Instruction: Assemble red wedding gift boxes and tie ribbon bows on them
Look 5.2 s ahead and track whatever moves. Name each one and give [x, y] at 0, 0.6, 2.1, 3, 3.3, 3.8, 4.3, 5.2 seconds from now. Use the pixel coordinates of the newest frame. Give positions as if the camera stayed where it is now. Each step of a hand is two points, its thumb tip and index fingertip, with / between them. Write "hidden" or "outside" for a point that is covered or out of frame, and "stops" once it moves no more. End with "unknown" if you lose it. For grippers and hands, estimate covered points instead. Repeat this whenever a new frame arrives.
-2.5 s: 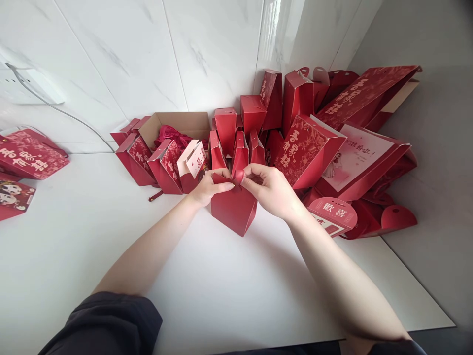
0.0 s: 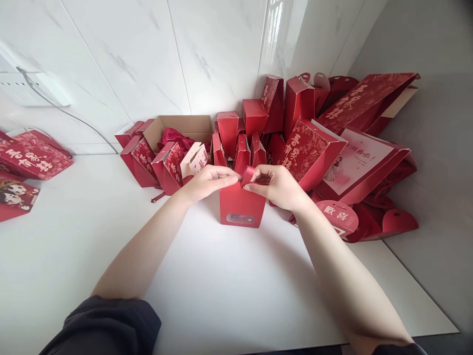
right hand: [247, 187]/[251, 187] [247, 182]/[249, 180] [244, 178]/[246, 180] [245, 180]/[246, 184] [243, 180]/[245, 184] [247, 180]/[246, 185] [253, 173]/[253, 170] [247, 175]/[247, 178]

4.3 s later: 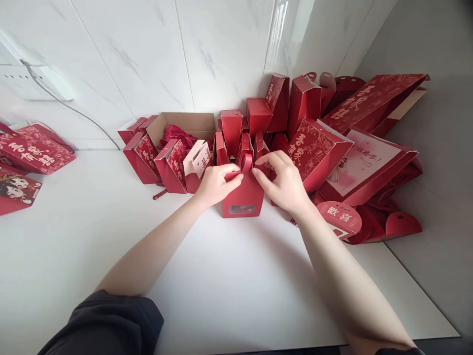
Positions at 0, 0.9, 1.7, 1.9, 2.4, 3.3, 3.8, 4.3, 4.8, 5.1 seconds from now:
right hand: [257, 171]/[256, 169] [250, 173]/[250, 177] stops

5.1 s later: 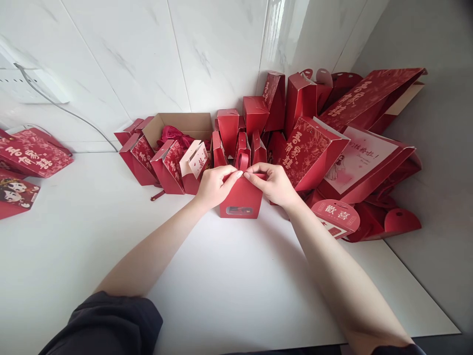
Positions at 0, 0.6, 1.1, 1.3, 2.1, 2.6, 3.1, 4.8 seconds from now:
right hand: [246, 175]/[245, 176] [245, 178]/[246, 177] [248, 176]/[246, 178] [246, 176]/[248, 179] [250, 179]/[247, 178] [250, 177]/[248, 178] [251, 176]/[247, 178] [249, 178]/[246, 186]

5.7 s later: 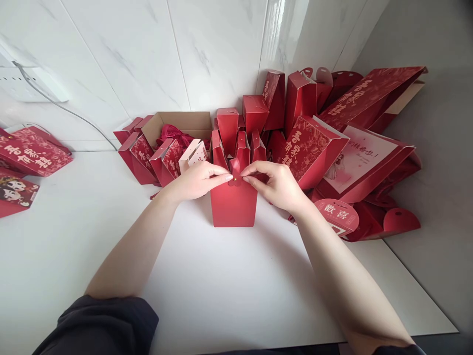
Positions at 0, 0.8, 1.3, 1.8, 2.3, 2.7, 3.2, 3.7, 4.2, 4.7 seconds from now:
left hand: [235, 179]/[218, 190] [237, 181]/[231, 187] [236, 184]/[232, 187] [238, 186]/[238, 177] [275, 229]/[293, 221] [283, 241]/[299, 238] [284, 256]/[299, 256] [289, 263]/[293, 264] [270, 247]/[256, 252] unknown
right hand: [250, 179]/[242, 179] [248, 180]/[239, 182] [246, 181]/[242, 185] [245, 180]/[244, 176] [271, 230]/[265, 260] [274, 246]/[264, 261] [270, 262]/[270, 280] [270, 271]/[269, 279] [274, 265]/[274, 291] [265, 259]/[263, 285]

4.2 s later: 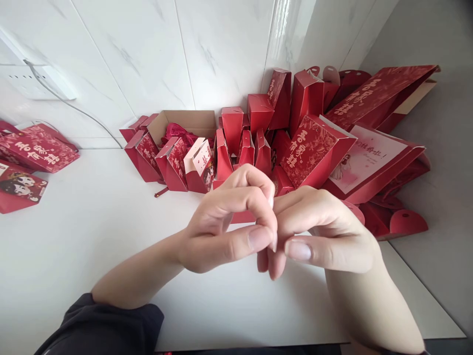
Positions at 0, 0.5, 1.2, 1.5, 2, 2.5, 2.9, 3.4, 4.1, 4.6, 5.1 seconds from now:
right hand: [286, 261]/[284, 287] [275, 255]/[273, 281] [274, 258]/[281, 287] [276, 260]/[282, 286] [284, 233]/[289, 258] [276, 229]/[287, 248] [280, 228]/[279, 249] [278, 224]/[268, 238] [273, 225]/[262, 237] [275, 217]/[264, 229] [273, 215]/[268, 230]

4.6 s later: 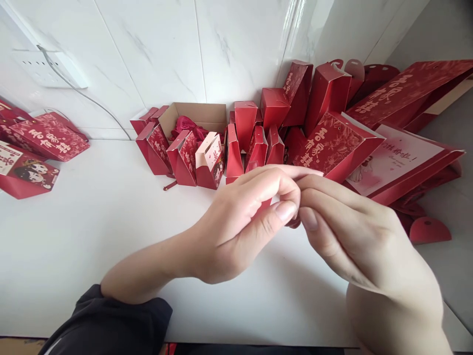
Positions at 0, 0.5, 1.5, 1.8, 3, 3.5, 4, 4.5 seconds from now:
red gift box with window and ribbon loop: [265, 204] [265, 204] [265, 204] [265, 204] [265, 204] [265, 204] [254, 200] [247, 198]
left hand: [296, 207]/[302, 225] [303, 210]/[313, 227] [285, 192]/[296, 201] [297, 198]/[301, 209] unknown

